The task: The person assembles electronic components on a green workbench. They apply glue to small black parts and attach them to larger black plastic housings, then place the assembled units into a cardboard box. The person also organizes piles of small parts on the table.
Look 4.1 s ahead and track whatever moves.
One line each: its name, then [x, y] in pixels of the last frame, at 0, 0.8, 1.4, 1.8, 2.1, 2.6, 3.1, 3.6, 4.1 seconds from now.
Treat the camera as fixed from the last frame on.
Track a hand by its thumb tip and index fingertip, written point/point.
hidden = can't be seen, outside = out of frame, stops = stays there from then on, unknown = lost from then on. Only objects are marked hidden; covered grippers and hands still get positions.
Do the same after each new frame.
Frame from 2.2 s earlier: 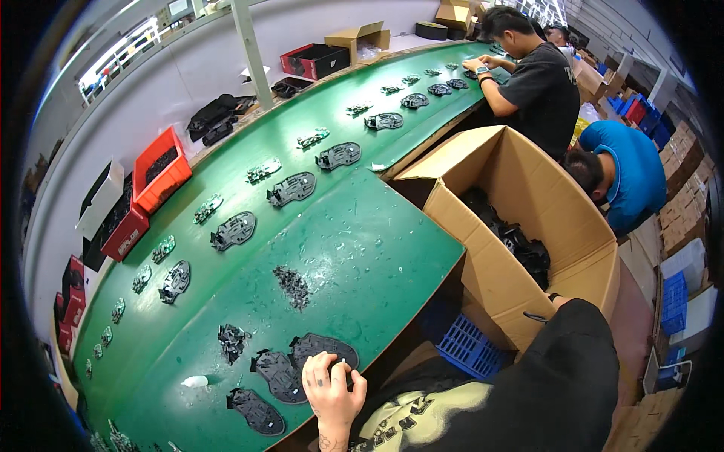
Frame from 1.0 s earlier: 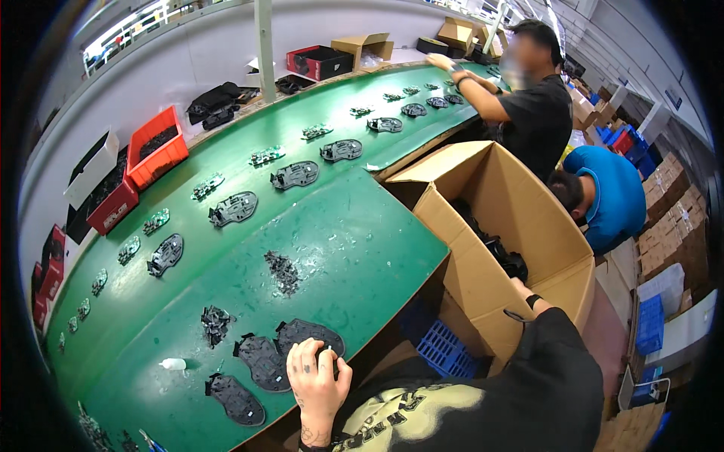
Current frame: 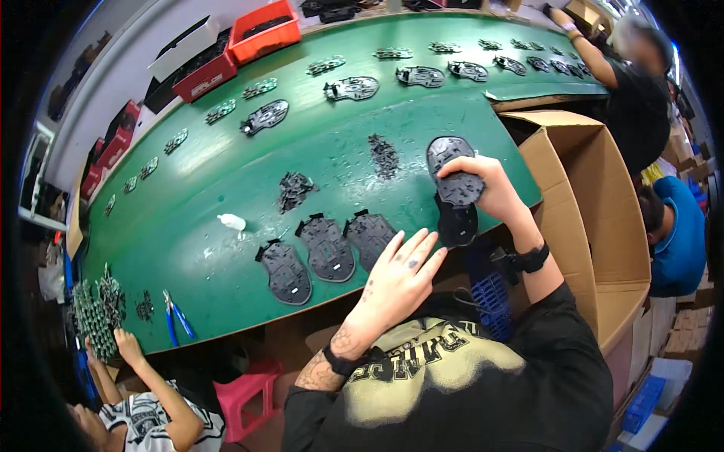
black plastic mouse housing: [456, 220] [424, 215] [408, 216] stops
black plastic mouse housing: [455, 169] [470, 173] [444, 195] stops
left hand: [425, 278]/[441, 250] [426, 260]/[436, 240] [417, 257]/[418, 242] [396, 281]/[405, 265] [428, 276]/[439, 259] [457, 253]/[466, 219] stops
right hand: [458, 185]/[448, 170] [479, 180]/[486, 167] [448, 167]/[450, 161] [408, 161]/[403, 160] [424, 156]/[422, 148] [475, 195]/[469, 191] [469, 200]/[467, 195] [470, 199]/[470, 193] [463, 195]/[461, 184]

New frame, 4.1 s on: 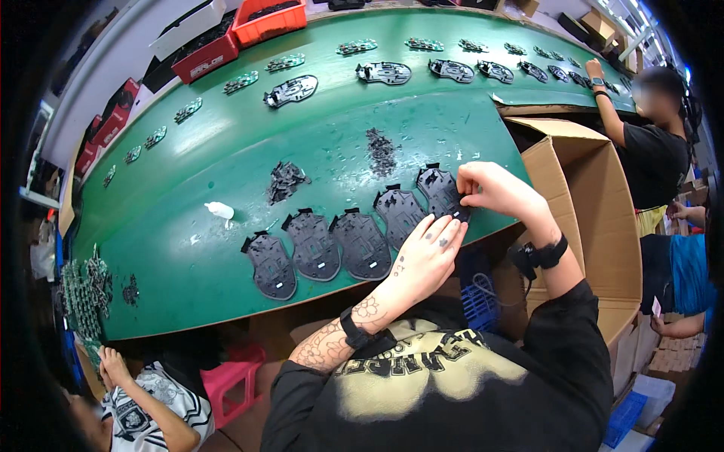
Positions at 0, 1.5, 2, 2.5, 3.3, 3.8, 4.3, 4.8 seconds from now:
left hand: [450, 256]/[463, 225] [416, 273]/[426, 244] [415, 274]/[426, 244] [413, 274]/[422, 248] [382, 294]/[391, 277] [378, 287]/[388, 268] stops
right hand: [464, 201]/[463, 189] [433, 225]/[431, 220] [432, 226]/[432, 221] [400, 176]/[395, 162] [378, 148]/[376, 142] [403, 238]/[396, 234] [396, 253]/[392, 249] [391, 253]/[390, 249]

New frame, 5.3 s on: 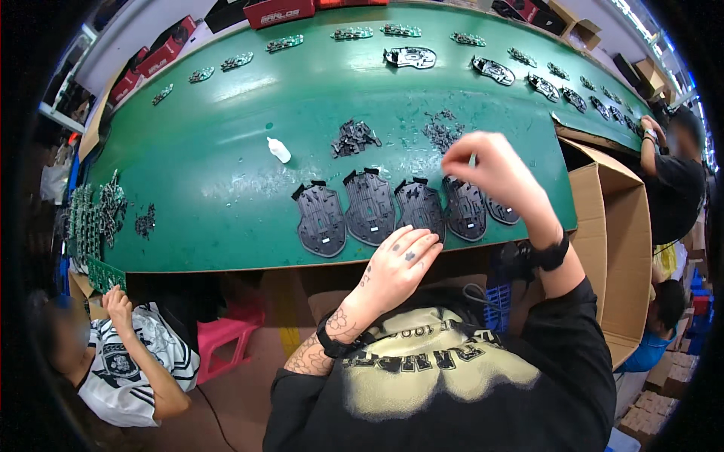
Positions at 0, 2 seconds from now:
left hand: [422, 262]/[438, 246] [383, 260]/[391, 237]
right hand: [448, 174]/[446, 165] [392, 217]/[390, 211]

